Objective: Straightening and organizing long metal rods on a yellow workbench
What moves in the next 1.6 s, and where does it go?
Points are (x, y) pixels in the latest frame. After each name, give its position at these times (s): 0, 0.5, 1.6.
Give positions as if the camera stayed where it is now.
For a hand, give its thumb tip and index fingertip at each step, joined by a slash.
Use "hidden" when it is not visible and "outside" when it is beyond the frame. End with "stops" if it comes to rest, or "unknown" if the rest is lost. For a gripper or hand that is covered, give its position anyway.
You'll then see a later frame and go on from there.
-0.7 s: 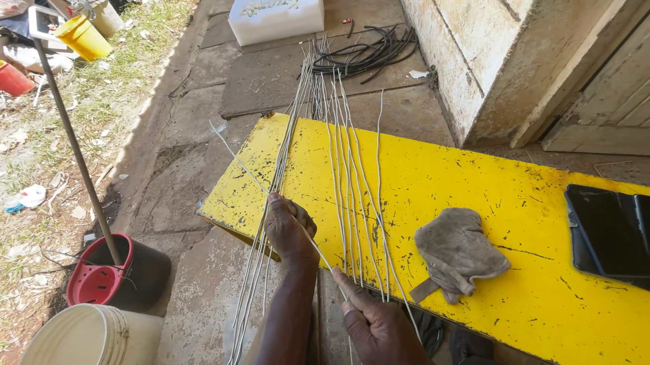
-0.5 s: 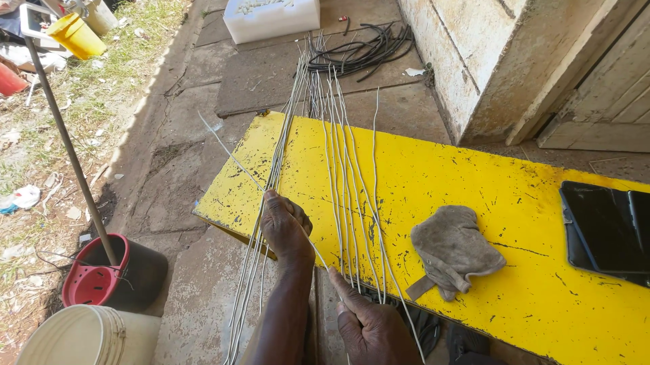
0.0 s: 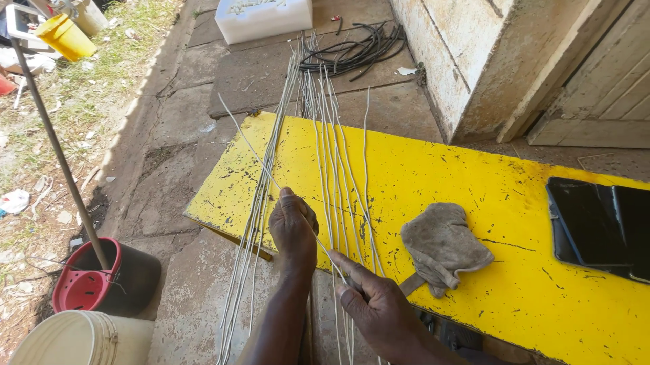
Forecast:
left hand: (282, 191)/(300, 216) (298, 194)/(316, 226) (294, 194)/(319, 213)
right hand: (339, 290)/(328, 253) (354, 289)/(341, 249) (361, 280)/(345, 251)

